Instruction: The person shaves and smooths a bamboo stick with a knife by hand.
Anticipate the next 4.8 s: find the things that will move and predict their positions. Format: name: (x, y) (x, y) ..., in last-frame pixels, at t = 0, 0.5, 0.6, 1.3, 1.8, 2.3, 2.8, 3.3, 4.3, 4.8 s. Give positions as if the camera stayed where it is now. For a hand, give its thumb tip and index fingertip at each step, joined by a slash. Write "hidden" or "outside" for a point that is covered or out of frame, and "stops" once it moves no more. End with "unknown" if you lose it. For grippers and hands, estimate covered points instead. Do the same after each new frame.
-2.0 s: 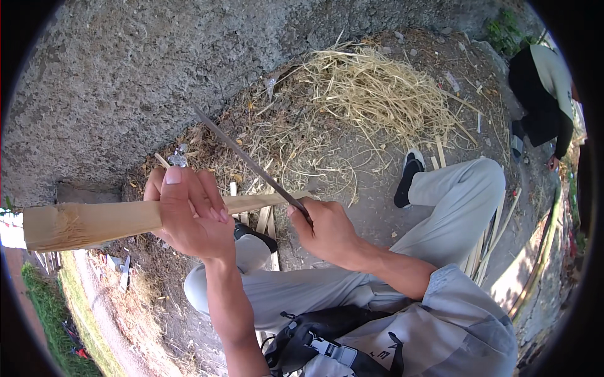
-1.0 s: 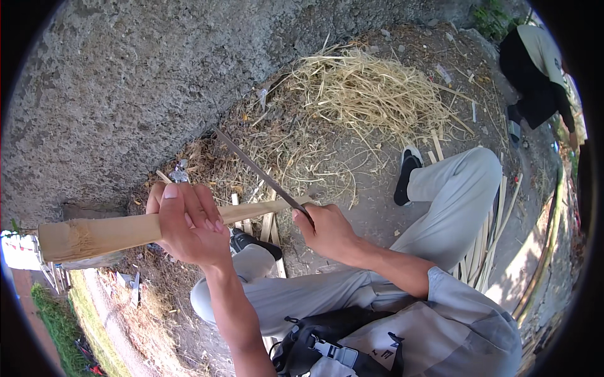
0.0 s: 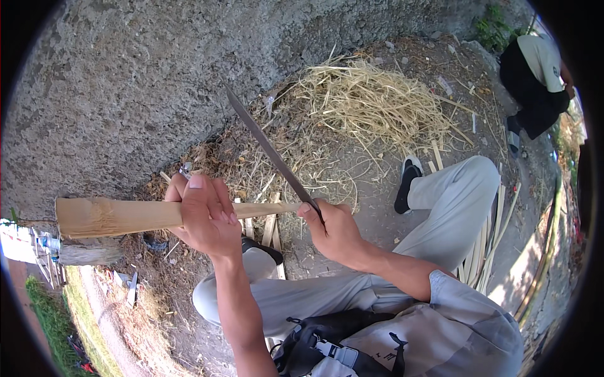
split bamboo stick: (172, 214) (173, 213) (168, 219) (180, 222) (176, 223) (171, 222) (176, 224) (170, 220) (168, 224) (166, 227)
long knife with wooden handle: (285, 172) (286, 215) (301, 206) (293, 209) (287, 202) (293, 184) (297, 193) (282, 208) (274, 204) (276, 208)
left hand: (191, 175)/(198, 206) (184, 176)/(198, 210) (176, 182)/(191, 212) (205, 188)/(202, 216) (198, 183)/(198, 215) (191, 184)/(193, 213) (199, 189)/(196, 216) (187, 183)/(189, 212) (187, 189)/(188, 216) (182, 190)/(183, 220)
right hand: (304, 210)/(309, 218) (305, 219)/(313, 228) (320, 218)/(330, 228) (301, 221)/(310, 230) (301, 214)/(311, 222) (309, 213)/(315, 222) (306, 209)/(305, 228) (291, 215)/(289, 233) (294, 227)/(302, 238) (291, 224)/(298, 229)

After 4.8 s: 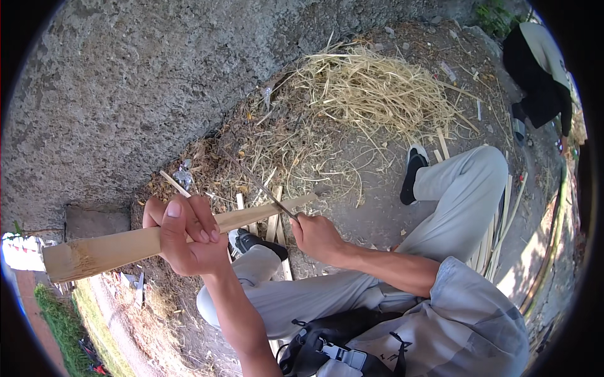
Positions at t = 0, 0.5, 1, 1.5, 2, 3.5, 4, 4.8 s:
split bamboo stick: (158, 241) (160, 214) (155, 171) (160, 164) (167, 150) (211, 116) (207, 119) (200, 124)
long knife with wooden handle: (278, 205) (311, 208) (290, 183) (321, 155) (342, 138) (356, 134) stops
left hand: (171, 201)/(175, 232) (122, 186)/(151, 213) (122, 168)/(143, 131) (113, 167)/(138, 125) (158, 144)/(154, 136) (224, 131)/(219, 113) (218, 130)/(210, 115) (222, 129)/(207, 119)
right hand: (294, 221)/(302, 225) (322, 224)/(328, 227) (306, 206)/(319, 212) (314, 163)/(316, 166) (334, 145)/(334, 144) (351, 139)/(352, 140) (350, 141)/(350, 141) (349, 140)/(346, 140)

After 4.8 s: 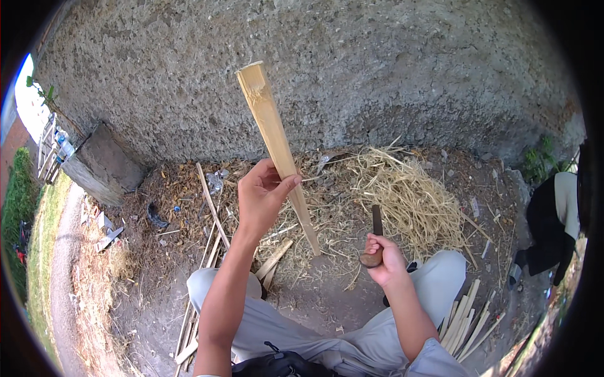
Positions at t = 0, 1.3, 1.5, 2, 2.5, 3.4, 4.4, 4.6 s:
split bamboo stick: (283, 162) (271, 165) stops
long knife with wooden handle: (377, 232) (384, 236) (385, 235) (382, 235) (349, 219) (344, 232) stops
left hand: (297, 176)/(289, 161) (299, 171)/(288, 149) (294, 177)/(280, 142) (293, 190)/(288, 149) (293, 188)/(289, 151) (291, 168)/(285, 169) (282, 173)/(276, 155) (283, 173)/(274, 148)
right hand: (373, 233)/(370, 232) (381, 236)/(377, 234) (381, 235)/(377, 233) (377, 236)/(375, 235) (351, 249)/(348, 239) (345, 253)/(346, 258) stops

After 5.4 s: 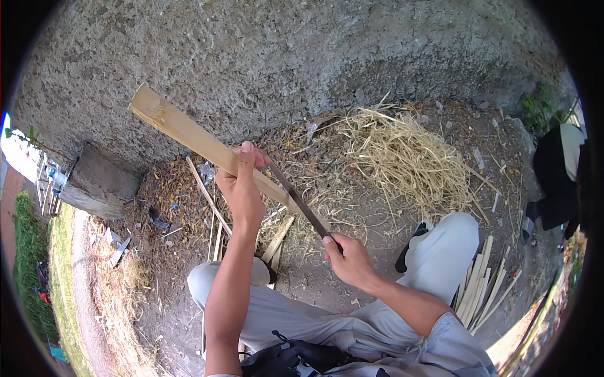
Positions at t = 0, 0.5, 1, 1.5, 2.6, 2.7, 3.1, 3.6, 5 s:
split bamboo stick: (231, 162) (234, 182) (235, 197) (240, 197) (238, 201) (239, 206) (240, 199) (230, 193) (236, 175)
long knife with wooden handle: (307, 212) (295, 211) (293, 210) (305, 214) (303, 214) (297, 213) (310, 217) (311, 226) (308, 220)
left hand: (250, 142)/(260, 153) (251, 157)/(251, 176) (255, 170)/(257, 194) (261, 171)/(263, 195) (262, 176)/(262, 199) (263, 177)/(265, 200) (258, 174)/(261, 197) (208, 187)/(240, 186) (229, 164)/(248, 163)
right hand: (326, 240)/(328, 246) (313, 239)/(313, 248) (309, 233)/(312, 248) (312, 224)/(309, 244) (310, 233)/(316, 248) (309, 233)/(316, 248) (314, 232)/(321, 246) (305, 240)/(317, 252) (321, 234)/(324, 245)

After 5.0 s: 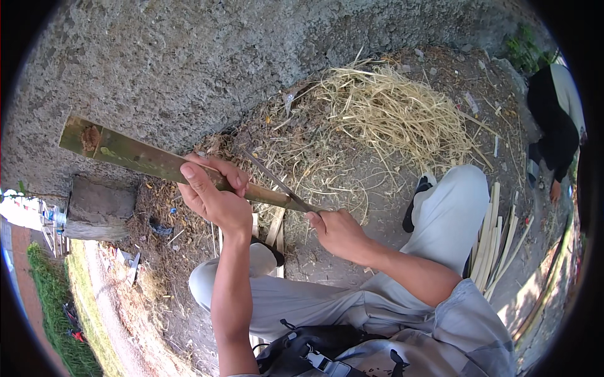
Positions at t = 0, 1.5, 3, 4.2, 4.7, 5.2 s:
split bamboo stick: (193, 173) (190, 182) (203, 155) (216, 164) (188, 179) (176, 197)
long knife with wooden handle: (294, 198) (323, 184) (312, 199) (311, 201) (302, 197) (312, 209)
left hand: (182, 166)/(206, 157) (170, 184)/(206, 167) (203, 167)/(240, 161) (211, 176)/(248, 170) (187, 188)/(224, 174) (170, 205)/(207, 186)
right hand: (311, 210)/(317, 220) (325, 197)/(331, 212) (322, 205)/(323, 221) (318, 201)/(313, 222) (310, 209)/(307, 223) (316, 221)/(318, 236)

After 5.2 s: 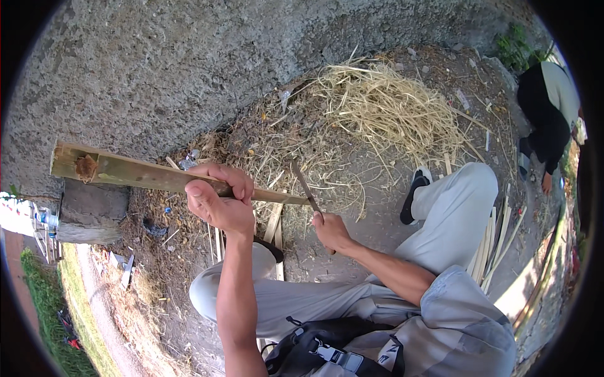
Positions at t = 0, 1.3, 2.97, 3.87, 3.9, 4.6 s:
split bamboo stick: (187, 182) (181, 178) (188, 212) (191, 198) (189, 197) (196, 171)
long knife with wooden handle: (312, 203) (317, 215) (264, 182) (284, 186) (283, 185) (324, 162)
left hand: (181, 189)/(218, 172) (162, 179)/(195, 159) (195, 217)/(221, 198) (215, 205)/(238, 190) (212, 202)/(236, 188) (214, 178)/(236, 167)
right hand: (317, 214)/(319, 230) (320, 222)/(326, 232) (297, 215)/(293, 226) (310, 217)/(311, 220) (308, 216)/(311, 215) (316, 204)/(315, 203)

